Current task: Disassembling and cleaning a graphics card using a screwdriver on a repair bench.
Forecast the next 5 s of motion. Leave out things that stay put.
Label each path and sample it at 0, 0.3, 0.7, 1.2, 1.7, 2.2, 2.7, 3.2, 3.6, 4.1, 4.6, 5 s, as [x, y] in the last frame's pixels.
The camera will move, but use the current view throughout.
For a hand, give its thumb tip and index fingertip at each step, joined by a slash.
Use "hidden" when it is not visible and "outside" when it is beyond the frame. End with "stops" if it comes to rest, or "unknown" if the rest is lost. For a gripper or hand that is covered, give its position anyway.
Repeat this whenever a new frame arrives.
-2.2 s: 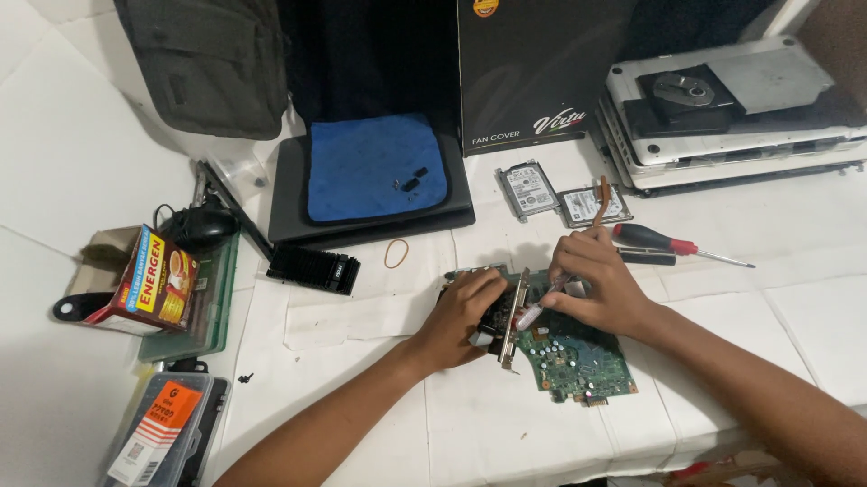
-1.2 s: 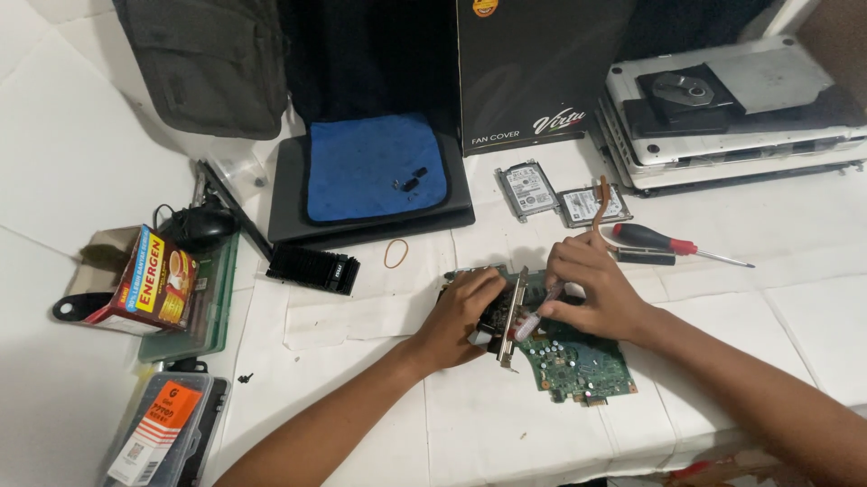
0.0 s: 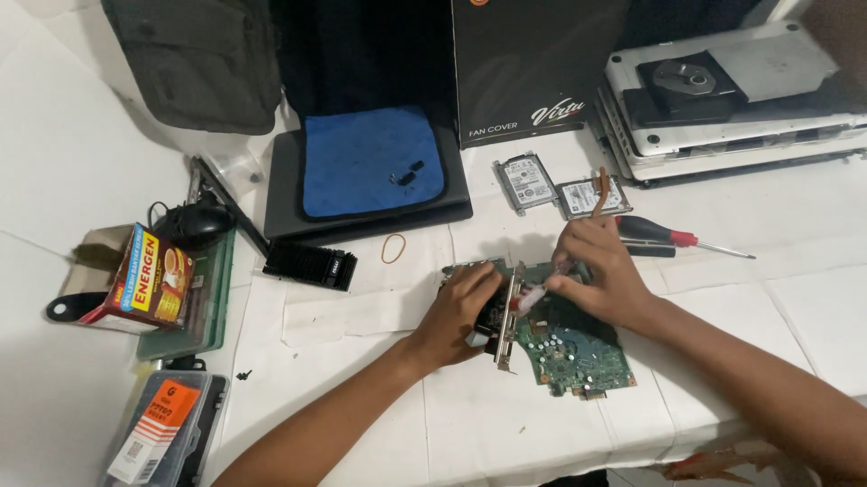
clear and orange toothbrush: [566, 268] [559, 274] [564, 266] [569, 262] [545, 313] [554, 278] [573, 252] [550, 294] [550, 294] [548, 308] [568, 262] [575, 253]
right hand: [540, 289]/[558, 272] [537, 296]/[555, 277] [542, 290]/[559, 274] [545, 278]/[563, 266] [526, 349]/[541, 316] [534, 303]/[553, 283] [545, 262]/[565, 259] [528, 321]/[547, 296] [527, 323]/[548, 296] [527, 339]/[550, 307] [544, 277]/[566, 265] [548, 267]/[568, 258]

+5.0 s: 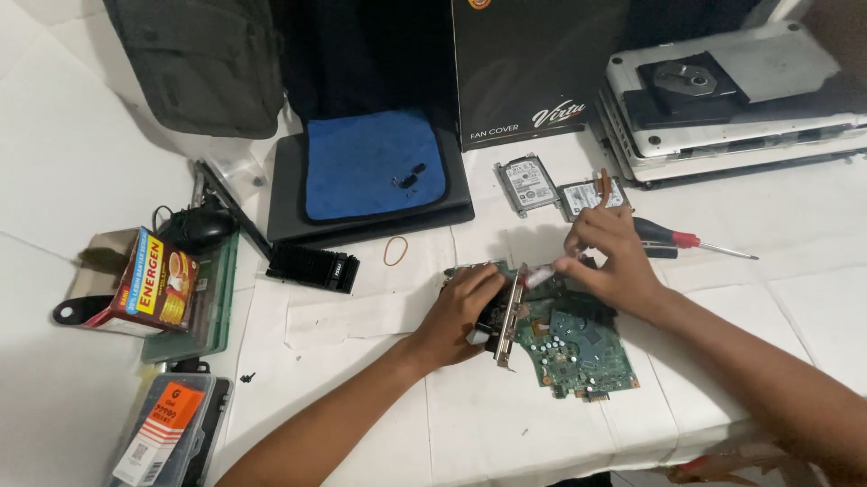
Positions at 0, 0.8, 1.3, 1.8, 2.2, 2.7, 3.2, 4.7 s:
clear and orange toothbrush: [577, 254] [577, 250] [550, 297] [551, 297] [554, 286] [575, 255] [550, 300] [553, 293]
right hand: [550, 268]/[571, 259] [551, 260]/[572, 253] [528, 324]/[551, 296] [532, 323]/[554, 299] [534, 307]/[555, 288] [549, 263]/[570, 258] [530, 328]/[552, 303] [530, 322]/[546, 291]

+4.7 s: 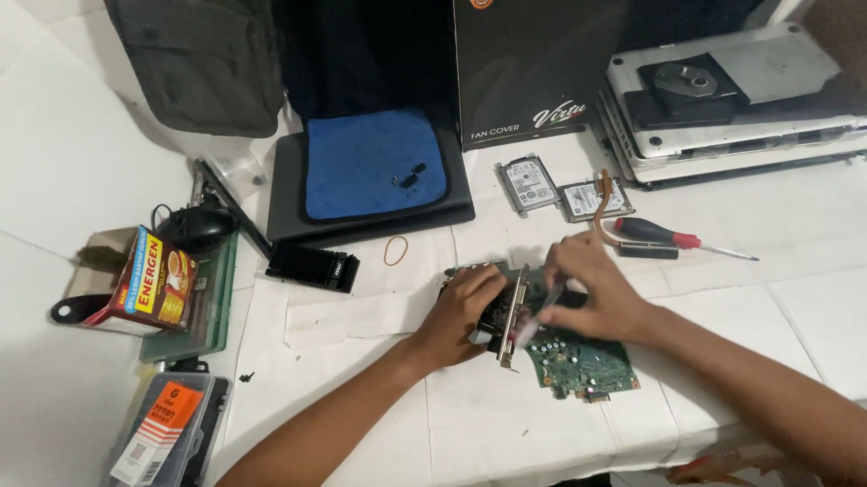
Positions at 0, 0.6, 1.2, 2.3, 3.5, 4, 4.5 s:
clear and orange toothbrush: [554, 294] [572, 257] [562, 277] [576, 311] stops
left hand: [519, 342]/[505, 296] [512, 335]/[501, 296] [506, 320]/[508, 288] [491, 332]/[511, 291] [469, 330]/[513, 304] stops
right hand: [530, 323]/[547, 291] [547, 274]/[566, 252] [539, 282]/[551, 262] [560, 238]/[573, 247] unknown

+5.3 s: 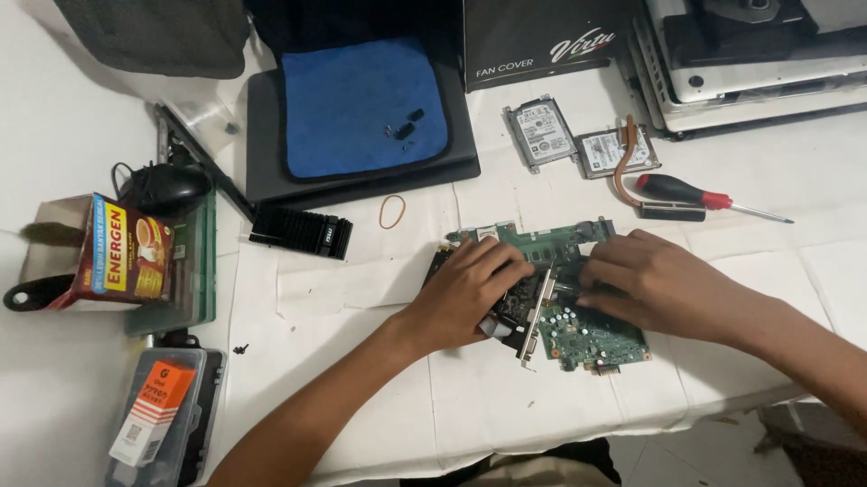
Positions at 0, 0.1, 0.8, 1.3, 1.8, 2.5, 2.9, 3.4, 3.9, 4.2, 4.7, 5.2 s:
black graphics card with metal bracket: [505, 302] [504, 295] [480, 268] [490, 261] [492, 272] stops
clear and orange toothbrush: [607, 299] [608, 282] [564, 259] [554, 259] [573, 227] [572, 228] [568, 219] [538, 274] [558, 255] [545, 287] [567, 247] [563, 221]
left hand: [505, 308]/[530, 272] [509, 305]/[529, 265] [487, 212]/[520, 231] [494, 233]/[490, 224] [491, 232]/[500, 229] [498, 243]/[527, 257] [493, 236]/[539, 256] [485, 234]/[503, 242] [506, 258]/[513, 236] [498, 251]/[506, 234] [491, 241]/[499, 231] [484, 231]/[534, 264]
right hand: [583, 305]/[588, 286] [592, 289]/[595, 275] [554, 258]/[570, 245] [542, 262]/[564, 239] [557, 238]/[581, 216] [555, 240]/[577, 218] [565, 229]/[579, 212] [535, 271]/[549, 253] [549, 262]/[570, 244] [533, 297]/[555, 269] [548, 263]/[573, 232] [565, 234]/[575, 232]

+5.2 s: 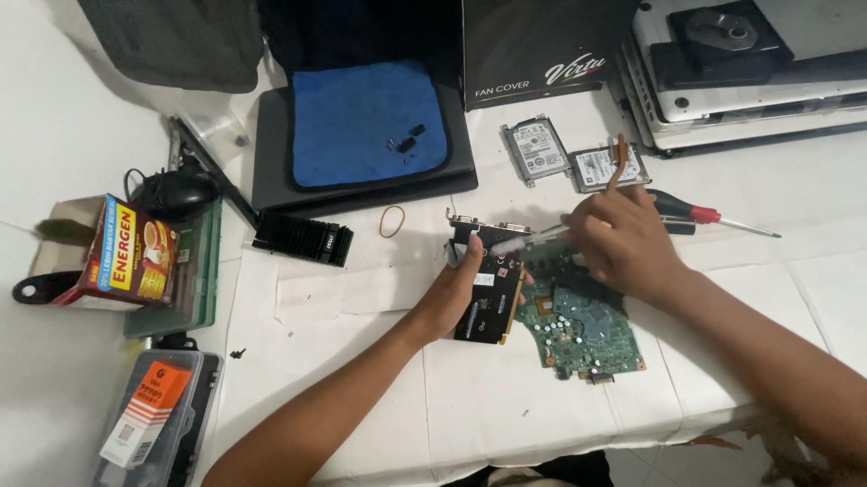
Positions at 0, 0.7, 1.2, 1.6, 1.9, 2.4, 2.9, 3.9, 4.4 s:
black graphics card with metal bracket: [489, 281] [488, 283] [488, 283] [484, 278] [484, 276] [485, 274] [484, 277] [479, 278] [466, 267]
clear and orange toothbrush: [555, 231] [559, 223] [532, 267] [521, 290] [526, 283] [525, 274] [549, 231] [540, 240] [520, 302]
left hand: [480, 237]/[528, 273] [465, 239]/[524, 271] [454, 241]/[494, 255] [476, 237]/[494, 241] [476, 239]/[486, 237] [481, 234]/[514, 256] [465, 239]/[521, 269] [439, 230]/[517, 273] [419, 226]/[501, 250]
right hand: [559, 247]/[568, 245] [564, 231]/[566, 232] [544, 258]/[543, 259] [535, 285]/[532, 287] [543, 281]/[535, 284] [545, 271]/[540, 270] [559, 240]/[558, 239] [559, 254]/[548, 249] [540, 297]/[535, 293]

